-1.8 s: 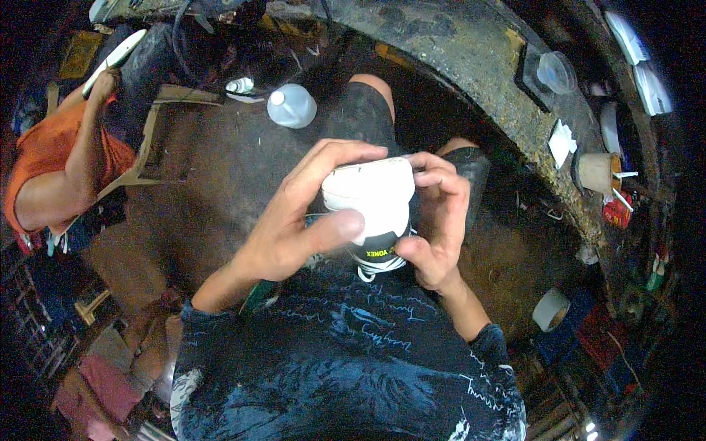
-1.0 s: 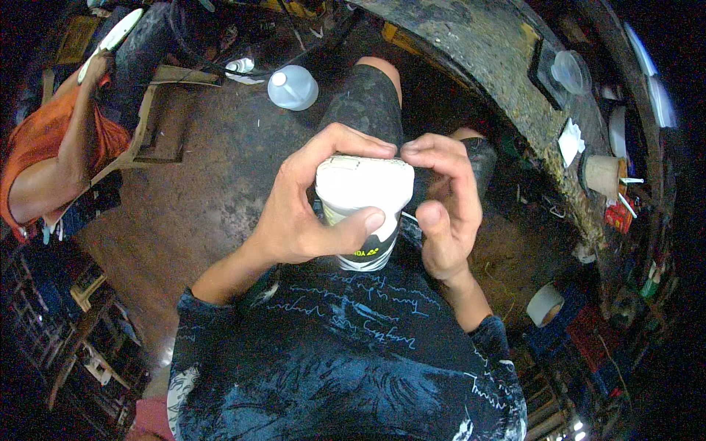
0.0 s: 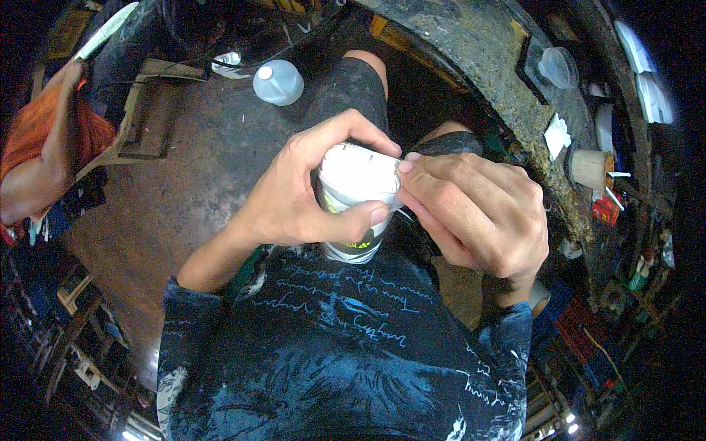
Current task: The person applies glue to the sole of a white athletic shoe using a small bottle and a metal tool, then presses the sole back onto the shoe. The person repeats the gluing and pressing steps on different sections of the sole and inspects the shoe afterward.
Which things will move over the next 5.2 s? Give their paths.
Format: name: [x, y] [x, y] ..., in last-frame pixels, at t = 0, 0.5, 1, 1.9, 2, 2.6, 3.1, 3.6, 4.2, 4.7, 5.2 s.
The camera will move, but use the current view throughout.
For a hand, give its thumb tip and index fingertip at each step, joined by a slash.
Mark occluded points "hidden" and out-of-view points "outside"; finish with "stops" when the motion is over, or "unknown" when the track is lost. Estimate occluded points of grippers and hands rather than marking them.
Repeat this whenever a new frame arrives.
white Yonex athletic shoe: [359, 196] [360, 195] [354, 176] [349, 152] [349, 150] [335, 125] [347, 127] [315, 114] [371, 132] [341, 125] [307, 119]
left hand: [381, 216]/[389, 152] [382, 210]/[389, 155] [369, 182]/[373, 127] [344, 123]/[344, 92] [338, 114]/[340, 85] [330, 86]/[332, 65] [346, 92]/[342, 70] [311, 75]/[322, 52] [424, 87]/[425, 64] [424, 97]/[428, 75] [324, 79]/[333, 56]
right hand: [417, 192]/[421, 180] [418, 195]/[422, 184] [406, 173]/[407, 153] [438, 148]/[444, 156] [442, 149]/[445, 157] [488, 174]/[480, 181] [604, 162]/[615, 159] [626, 218]/[627, 220] [592, 201]/[599, 212] [564, 174]/[561, 178] [560, 194]/[554, 195]

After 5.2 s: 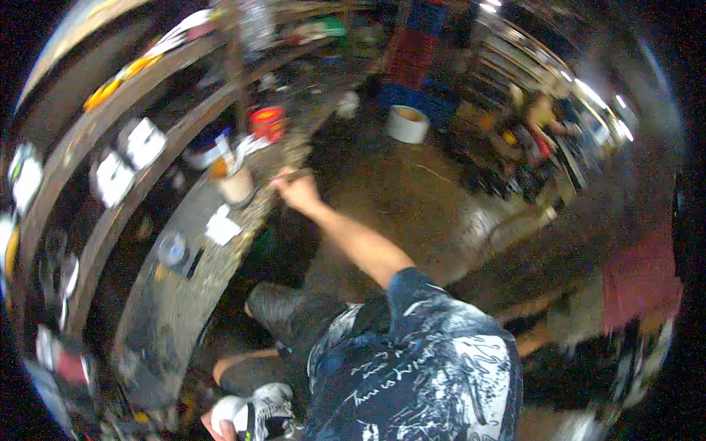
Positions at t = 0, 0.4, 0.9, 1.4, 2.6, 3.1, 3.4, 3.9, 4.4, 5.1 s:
white Yonex athletic shoe: [252, 415] [254, 430] [258, 425] [256, 424] [251, 413] stops
wooden-handled knife: [289, 176] [311, 243] [313, 241] [183, 186] [189, 253] [225, 310] [229, 310] [227, 309] [229, 307] [237, 305]
left hand: [222, 409]/[210, 397] [242, 435]/[226, 421] [244, 436]/[227, 421] [243, 427]/[228, 415] [251, 406]/[229, 398] [255, 404]/[233, 397] [254, 404]/[232, 395] [253, 400]/[230, 398] stops
right hand: [274, 179]/[278, 183] [288, 278]/[291, 275] [295, 263]/[296, 264] [163, 210]/[167, 212] [176, 258]/[180, 269] [214, 384]/[210, 369] [222, 384]/[211, 374] [220, 388]/[214, 372] [222, 385]/[213, 375] [232, 394]/[217, 381]

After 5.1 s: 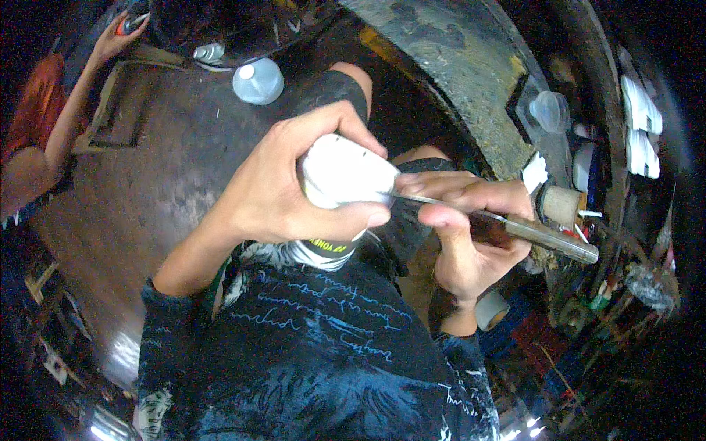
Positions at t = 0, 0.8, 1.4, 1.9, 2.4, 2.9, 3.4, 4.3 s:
white Yonex athletic shoe: [340, 194] [319, 178] [318, 178] [322, 182] [317, 181] [326, 197] [324, 217] [340, 221]
wooden-handled knife: [494, 220] [547, 227] [539, 246] [539, 184] [533, 132] hidden hidden hidden
small glue bottle with thin nozzle: [582, 129] [582, 129] [582, 129] [582, 129] [579, 137] [559, 210] [483, 246] [470, 257]
left hand: [372, 221]/[369, 157] [325, 158]/[322, 109] [321, 162]/[323, 112] [336, 174]/[329, 121] [330, 173]/[326, 119] [349, 215]/[349, 149] [352, 237]/[351, 171] [373, 241]/[367, 177]
right hand: [412, 212]/[452, 202] [544, 224]/[543, 227] [543, 260]/[543, 256] [556, 143]/[569, 153] [576, 130]/[575, 137] [584, 228]/[573, 190] [441, 249]/[494, 213] [444, 251]/[490, 224]

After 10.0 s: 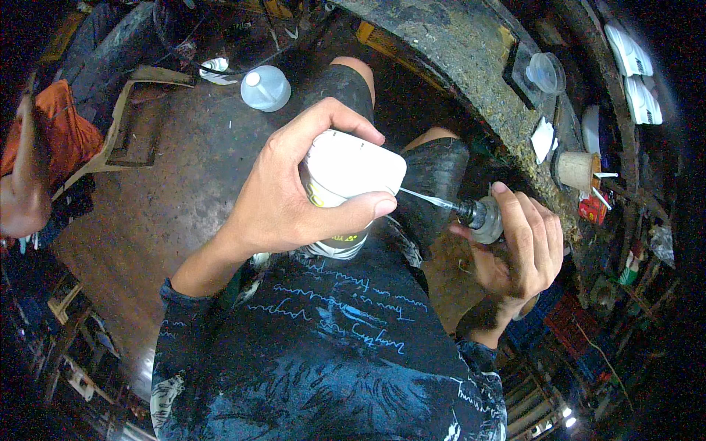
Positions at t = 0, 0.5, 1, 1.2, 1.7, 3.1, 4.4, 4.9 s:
white Yonex athletic shoe: [350, 189] [349, 189] [349, 189] [349, 189] [350, 189] [317, 168] [338, 166] [345, 170]
wooden-handled knife: hidden hidden hidden hidden hidden [570, 119] [601, 176] [495, 199]
small glue bottle with thin nozzle: [483, 218] [482, 218] [480, 217] [479, 218] [479, 217] [511, 46] [495, 17] [495, 17]
right hand: [456, 222]/[501, 182] [454, 222]/[500, 182] [451, 222]/[498, 182] [451, 221]/[498, 181] [454, 221]/[497, 182] [506, 36]/[519, 34] [602, 178]/[602, 160] [440, 196]/[466, 169]

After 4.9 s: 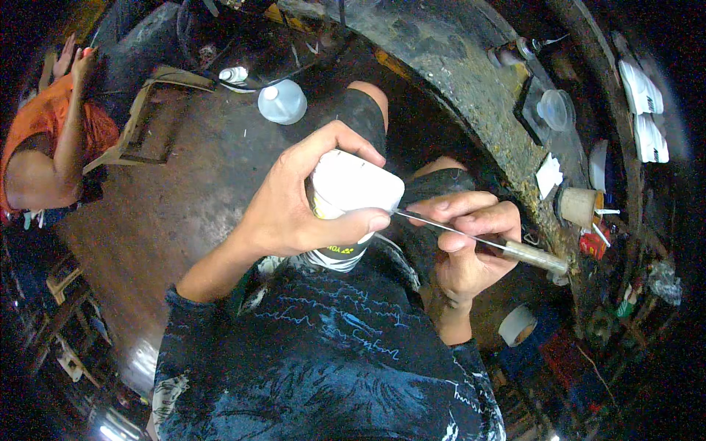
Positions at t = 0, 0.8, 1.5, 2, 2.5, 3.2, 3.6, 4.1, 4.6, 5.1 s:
white Yonex athletic shoe: [352, 204] [355, 209] [354, 209] [355, 210] [358, 213] [363, 217] stops
wooden-handled knife: [488, 243] [469, 270] [461, 276] [457, 281] [470, 276] [450, 294] [443, 297] [438, 301] [432, 302] [427, 299]
left hand: [380, 224]/[372, 164] [382, 230]/[379, 172] [382, 222]/[376, 171] [383, 224]/[378, 172] [385, 231]/[383, 178] [387, 231]/[385, 180] [386, 230]/[384, 180] [390, 237]/[386, 182] [393, 242]/[386, 184] [394, 247]/[388, 184]
right hand: [436, 238]/[463, 213] [408, 242]/[445, 235] [397, 229]/[424, 221] [404, 224]/[433, 225] [403, 232]/[438, 228] [397, 240]/[430, 239] [392, 240]/[425, 242] [389, 249]/[419, 249] [397, 247]/[424, 258] [396, 248]/[420, 257]

